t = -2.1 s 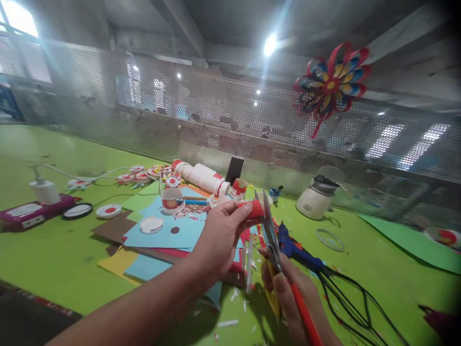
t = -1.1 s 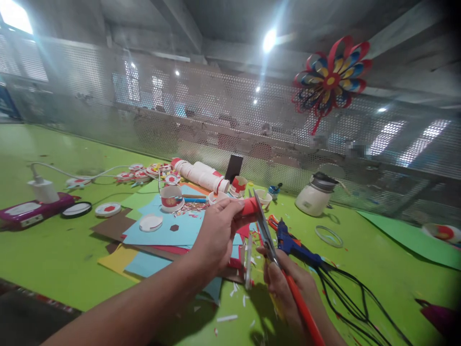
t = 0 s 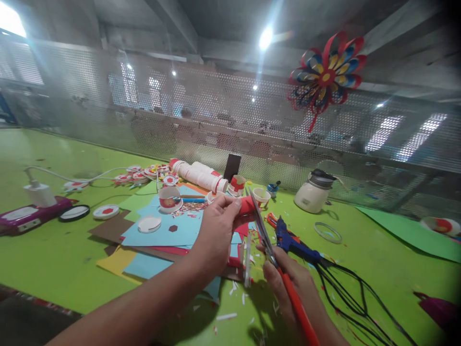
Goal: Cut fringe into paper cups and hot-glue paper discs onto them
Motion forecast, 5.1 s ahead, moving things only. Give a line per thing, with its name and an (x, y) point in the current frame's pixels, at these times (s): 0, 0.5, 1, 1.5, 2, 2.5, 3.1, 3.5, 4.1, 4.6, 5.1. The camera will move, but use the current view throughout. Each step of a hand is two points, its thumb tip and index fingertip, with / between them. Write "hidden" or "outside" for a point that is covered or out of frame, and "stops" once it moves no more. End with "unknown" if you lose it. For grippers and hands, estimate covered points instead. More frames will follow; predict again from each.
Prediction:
large scissors with red and yellow handles: (274, 263) (264, 271) (257, 266) (250, 267) (249, 267) (249, 267) (250, 268) (249, 269) (249, 270) (275, 249) (274, 249)
small red paper piece: (246, 205) (232, 214) (221, 216) (218, 213) (218, 215) (218, 216) (216, 217) (215, 218) (215, 221) (220, 229) (239, 251)
left hand: (246, 200)/(243, 206) (230, 209)/(229, 215) (221, 211)/(218, 216) (217, 209)/(214, 216) (216, 210)/(214, 217) (217, 210)/(213, 217) (216, 213)/(212, 220) (214, 214)/(212, 220) (214, 217)/(210, 223) (222, 225)/(218, 229) (241, 244)/(240, 252)
right hand: (263, 260)/(253, 253) (251, 267)/(240, 261) (244, 265)/(235, 272) (236, 263)/(228, 266) (236, 265)/(228, 265) (235, 267)/(229, 266) (233, 267)/(227, 266) (233, 268)/(227, 269) (231, 268)/(226, 271) (271, 240)/(260, 248) (268, 243)/(271, 266)

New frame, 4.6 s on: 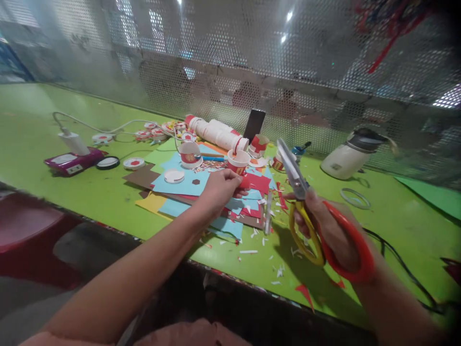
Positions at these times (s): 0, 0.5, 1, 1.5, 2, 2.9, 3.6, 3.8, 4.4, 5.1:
large scissors with red and yellow handles: (305, 204) (305, 203) (290, 218) (282, 223) stops
small red paper piece: (244, 183) (265, 202) (243, 169) stops
left hand: (246, 180)/(242, 182) (268, 197)/(266, 204) (243, 167)/(240, 173) stops
right hand: (304, 194)/(286, 202) (300, 196)/(298, 219) (276, 215)/(268, 214) (268, 223)/(260, 219) (268, 222)/(259, 216) (266, 223)/(258, 215) (266, 223)/(257, 217) (267, 223)/(257, 215) stops

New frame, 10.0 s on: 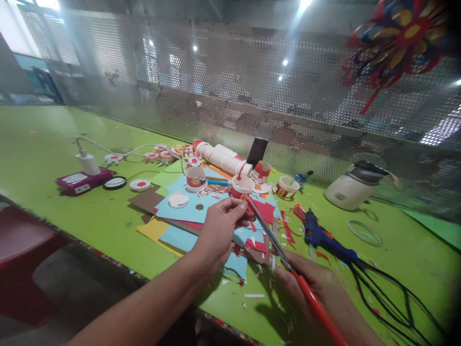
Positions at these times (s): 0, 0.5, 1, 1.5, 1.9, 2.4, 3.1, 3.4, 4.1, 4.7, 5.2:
large scissors with red and yellow handles: (290, 268) (289, 268) (288, 265) (306, 247) (311, 242) (324, 250) (342, 253) (336, 254) (296, 262) (300, 267) (300, 266)
small red paper piece: (249, 206) (248, 207) (248, 211) (239, 196) (270, 229) (295, 250) (298, 245) (295, 245) (253, 200) (254, 206) (253, 205)
left hand: (250, 204)/(250, 209) (249, 204)/(249, 210) (250, 209)/(248, 215) (242, 192)/(234, 196) (272, 228)/(272, 229) (308, 258)/(299, 247) (298, 247)/(295, 248) (300, 246)/(294, 251) (254, 201)/(250, 204) (258, 206)/(253, 209) (256, 206)/(253, 209)
right hand: (274, 268)/(263, 251) (273, 267)/(262, 252) (272, 265)/(262, 256) (292, 245)/(283, 245) (299, 245)/(293, 230) (299, 255)/(294, 234) (308, 252)/(311, 232) (304, 254)/(306, 229) (289, 274)/(278, 254) (292, 276)/(276, 252) (290, 274)/(274, 252)

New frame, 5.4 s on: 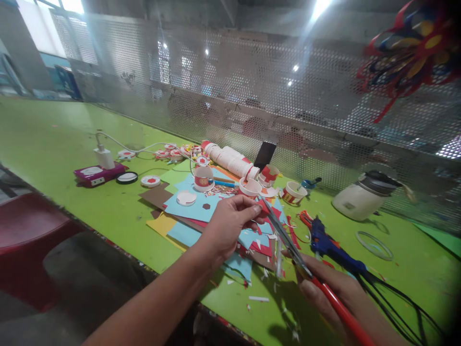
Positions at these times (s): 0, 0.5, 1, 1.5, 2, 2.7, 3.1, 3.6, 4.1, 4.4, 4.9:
large scissors with red and yellow handles: (308, 271) (307, 272) (306, 271) (307, 273) (307, 272) (308, 274) (313, 271) (315, 258) (335, 243) (335, 243) (325, 239)
left hand: (265, 209)/(262, 211) (264, 209)/(262, 212) (264, 208)/(262, 211) (263, 209)/(262, 211) (262, 210)/(261, 211) (263, 209)/(261, 211) (264, 210)/(261, 213) (266, 211)/(261, 213) (260, 206)/(259, 203) (258, 207)/(252, 212) (244, 216)/(251, 213)
right hand: (297, 278)/(282, 256) (297, 277)/(282, 257) (297, 276)/(283, 258) (299, 277)/(282, 261) (298, 278)/(283, 263) (299, 277)/(282, 260) (297, 273)/(284, 260) (299, 255)/(292, 251) (317, 243)/(313, 233) (317, 241)/(311, 233) (312, 239)/(306, 229)

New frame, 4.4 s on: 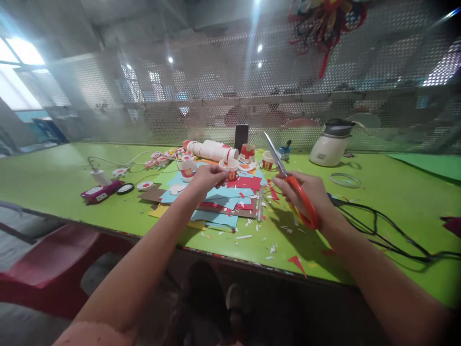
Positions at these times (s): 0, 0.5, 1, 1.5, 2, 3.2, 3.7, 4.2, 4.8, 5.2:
large scissors with red and yellow handles: (287, 179) (283, 180) (280, 183) (279, 186) (279, 185) (278, 184) (300, 170) (309, 169) (312, 167) (305, 169)
left hand: (230, 174)/(227, 179) (227, 188)/(233, 184) (228, 189)/(231, 189) (226, 189)/(226, 190) (239, 196)/(236, 196) (237, 193)/(237, 193) (236, 193)/(232, 191) (237, 183)/(234, 183) stops
right hand: (272, 180)/(274, 180) (271, 182)/(272, 179) (269, 185)/(270, 181) (268, 187)/(268, 180) (267, 186)/(270, 182) (268, 188)/(269, 183) (286, 171)/(286, 168) (293, 166)/(296, 173) (298, 164)/(298, 168) (292, 168)/(297, 177)

